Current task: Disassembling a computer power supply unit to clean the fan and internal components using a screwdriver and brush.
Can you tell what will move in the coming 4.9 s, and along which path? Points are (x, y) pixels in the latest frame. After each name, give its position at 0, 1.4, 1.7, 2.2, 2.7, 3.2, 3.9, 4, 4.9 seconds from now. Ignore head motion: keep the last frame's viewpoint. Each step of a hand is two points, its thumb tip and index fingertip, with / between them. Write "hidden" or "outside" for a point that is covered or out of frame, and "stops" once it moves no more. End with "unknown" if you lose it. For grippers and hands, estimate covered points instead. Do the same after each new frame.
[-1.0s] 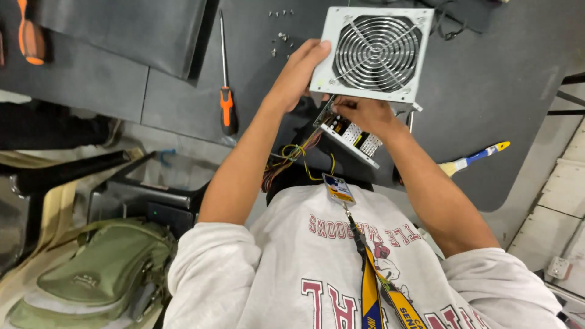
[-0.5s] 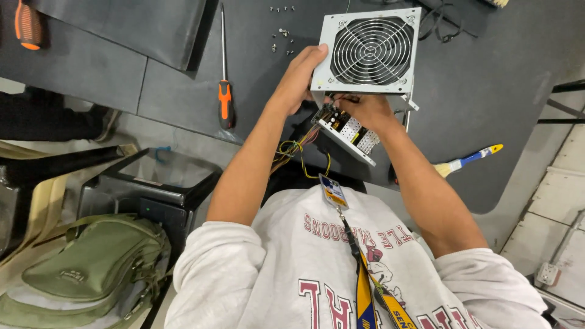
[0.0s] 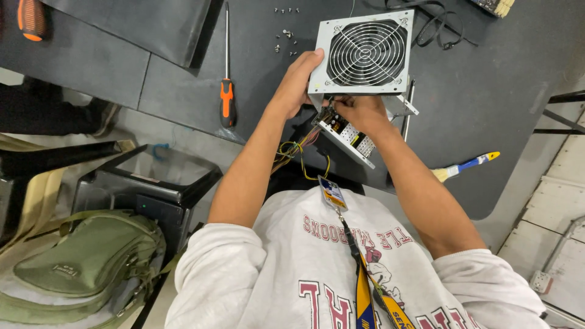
grey power supply cover with fan grille: (363, 55) (357, 57) (357, 55) (358, 52) (360, 53) (362, 50) (362, 51) (366, 53) (392, 132)
power supply base with circuit board and wires: (352, 131) (352, 131) (352, 131) (352, 131) (352, 131) (352, 131) (362, 136) (364, 137) hidden
left hand: (321, 52)/(329, 62) (318, 57)/(322, 63) (317, 56)/(322, 60) (317, 53)/(322, 57) (319, 51)/(323, 54) (320, 49)/(326, 53) (320, 51)/(326, 55) (325, 51)/(330, 55) (378, 101)/(379, 86)
right hand: (336, 106)/(341, 108) (332, 109)/(335, 110) (334, 108)/(338, 108) (342, 115)/(335, 112) (335, 111)/(332, 108) (336, 108)/(336, 109) (353, 120)/(344, 115) (354, 123)/(343, 117) (431, 166)/(420, 152)

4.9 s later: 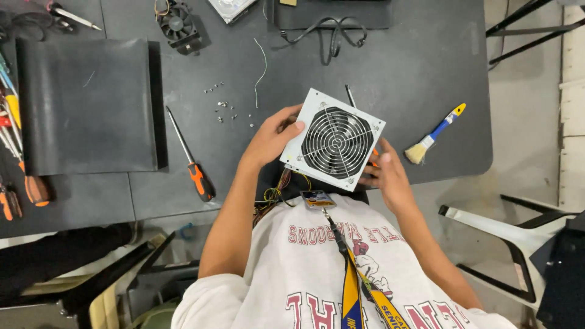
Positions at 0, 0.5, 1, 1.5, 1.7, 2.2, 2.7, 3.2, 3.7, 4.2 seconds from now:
left hand: (305, 124)/(306, 108) (309, 130)/(305, 116) (308, 125)/(300, 115) (309, 121)/(301, 114) (307, 119)/(299, 117) (308, 123)/(298, 121) (311, 125)/(300, 123) (304, 125)/(295, 122) stops
right hand: (387, 151)/(381, 139) (362, 156)/(367, 146) (351, 148)/(355, 145) (346, 147)/(351, 149) stops

